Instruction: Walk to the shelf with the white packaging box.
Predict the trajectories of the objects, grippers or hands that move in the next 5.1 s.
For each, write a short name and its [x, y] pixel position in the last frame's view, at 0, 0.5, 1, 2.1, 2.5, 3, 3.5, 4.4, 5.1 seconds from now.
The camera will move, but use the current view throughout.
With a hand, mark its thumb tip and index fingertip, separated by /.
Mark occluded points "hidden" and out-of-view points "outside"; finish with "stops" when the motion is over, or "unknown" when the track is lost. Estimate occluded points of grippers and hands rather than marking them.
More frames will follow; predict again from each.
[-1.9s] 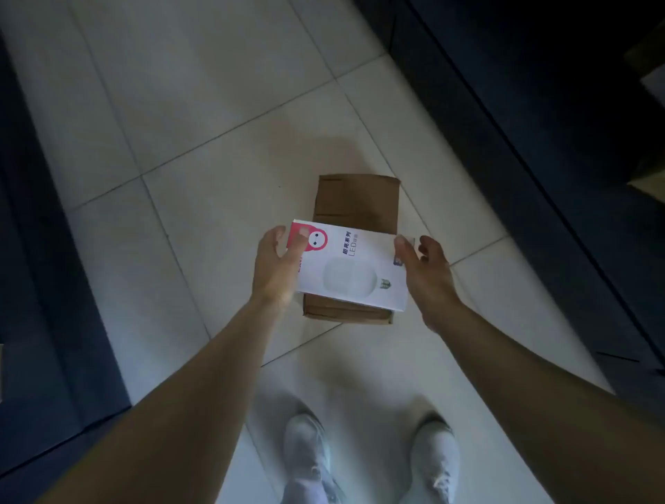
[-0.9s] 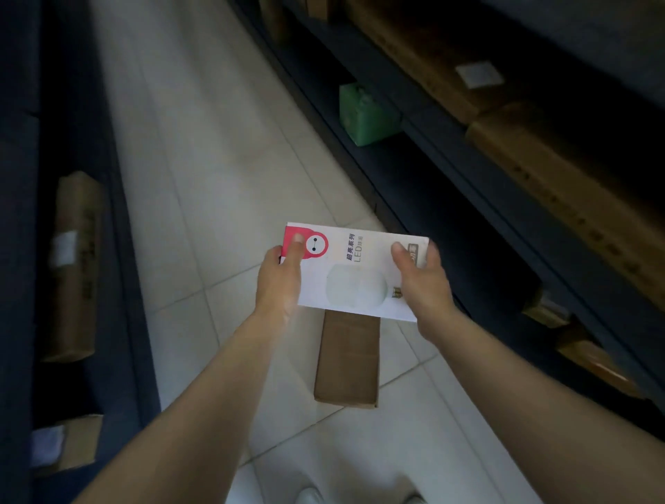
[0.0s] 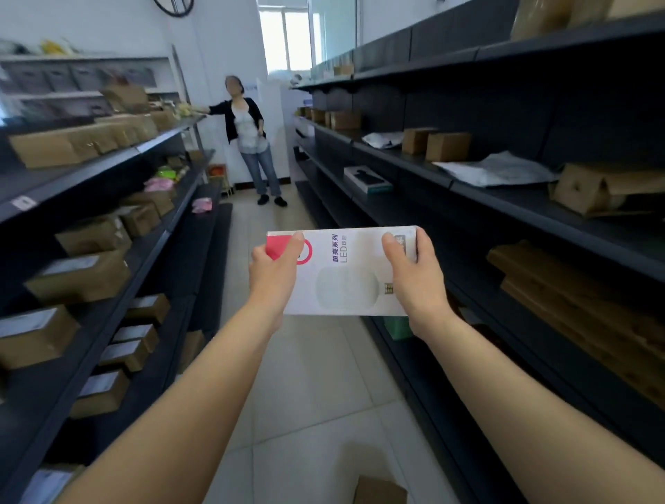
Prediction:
white LED bulb packaging box: [346, 271] [310, 225] [304, 226] [304, 221] [297, 212] [308, 235] [322, 212] [342, 164] [270, 159]
left hand: [297, 233]/[281, 247] [230, 164]/[212, 184] [218, 178]/[214, 194] [221, 180]/[223, 171] [211, 193]/[201, 182] [213, 155]/[207, 174] [241, 199]/[219, 173] [277, 169]/[268, 194] [223, 150]/[242, 167]
right hand: [388, 236]/[395, 231] [395, 159]/[369, 190] [389, 163]/[380, 172] [379, 188]/[356, 194] [365, 178]/[364, 173] [396, 156]/[378, 192] [406, 185]/[396, 177] [382, 140]/[444, 97] [326, 148]/[292, 157]

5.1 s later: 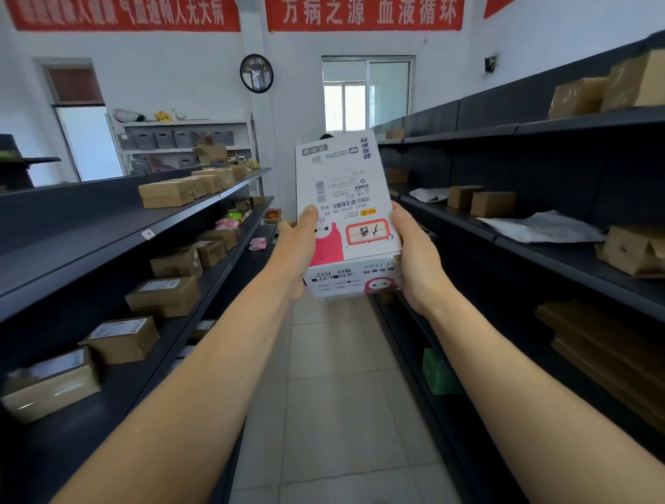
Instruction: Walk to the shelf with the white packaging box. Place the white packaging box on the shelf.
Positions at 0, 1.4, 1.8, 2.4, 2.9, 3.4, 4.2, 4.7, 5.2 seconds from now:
white LED bulb packaging box: [348, 216] [209, 182] [214, 179] [195, 171] [173, 162] [128, 153] [85, 217] stops
left hand: [313, 208]/[321, 219] [167, 192]/[175, 187] [190, 188]/[191, 185] [175, 180]/[173, 177] [156, 171]/[156, 169] [127, 163]/[121, 158] [87, 179]/[75, 190] [89, 160]/[52, 156] [111, 149]/[100, 138]
right hand: [387, 211]/[362, 215] [247, 196]/[231, 192] [249, 188]/[236, 184] [233, 181]/[221, 175] [207, 174]/[198, 168] [171, 161]/[156, 158] [112, 177]/[100, 190] [122, 160]/[110, 156] [148, 151]/[129, 142]

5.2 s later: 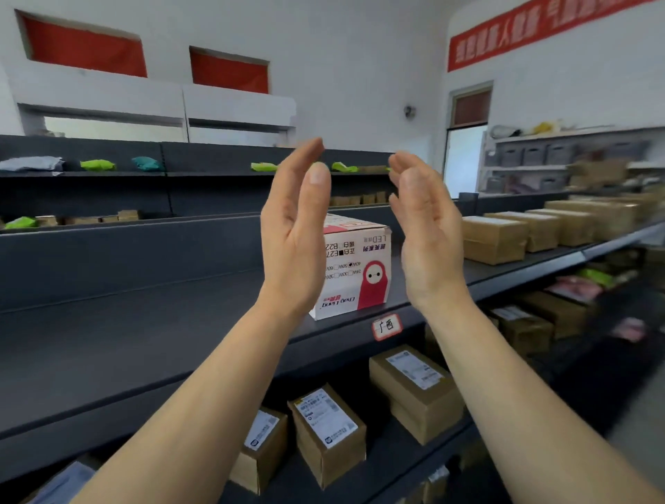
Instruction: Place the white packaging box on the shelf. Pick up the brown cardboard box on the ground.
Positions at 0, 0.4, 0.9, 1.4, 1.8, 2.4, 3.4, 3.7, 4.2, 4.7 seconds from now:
left hand: [316, 167]/[321, 141] [366, 261]/[402, 219] unknown
right hand: [405, 173]/[391, 152] [493, 275]/[497, 233] unknown

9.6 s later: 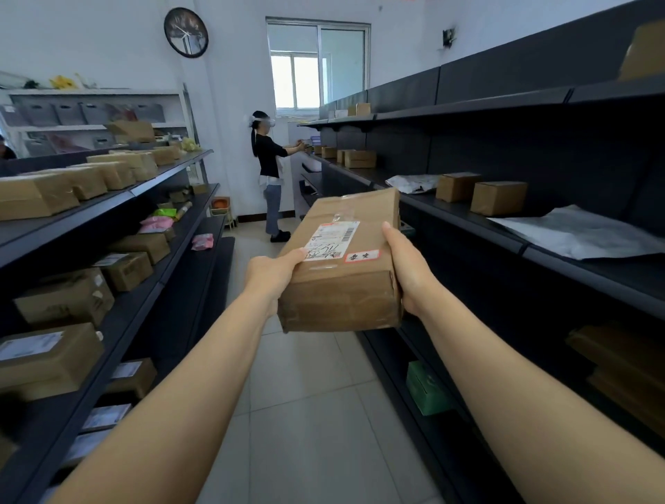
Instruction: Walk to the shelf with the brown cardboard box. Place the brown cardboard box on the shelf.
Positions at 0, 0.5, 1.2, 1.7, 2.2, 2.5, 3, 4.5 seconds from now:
brown cardboard box: [342, 262] [333, 237] [331, 245] [347, 258] [357, 252] [378, 255] [431, 259] [458, 277]
left hand: [303, 244]/[286, 260] [302, 253]/[288, 251] [288, 268]/[288, 268] [313, 264]/[315, 269] [328, 249]/[329, 254] [352, 248]/[354, 254] [408, 247]/[409, 254] [447, 258]/[447, 265]
right hand: [380, 226]/[378, 236] [386, 238]/[382, 233] [375, 266]/[378, 257] [382, 264]/[383, 261] [385, 258]/[389, 257] [403, 263]/[408, 264] [458, 268]/[459, 266] [482, 286]/[485, 290]

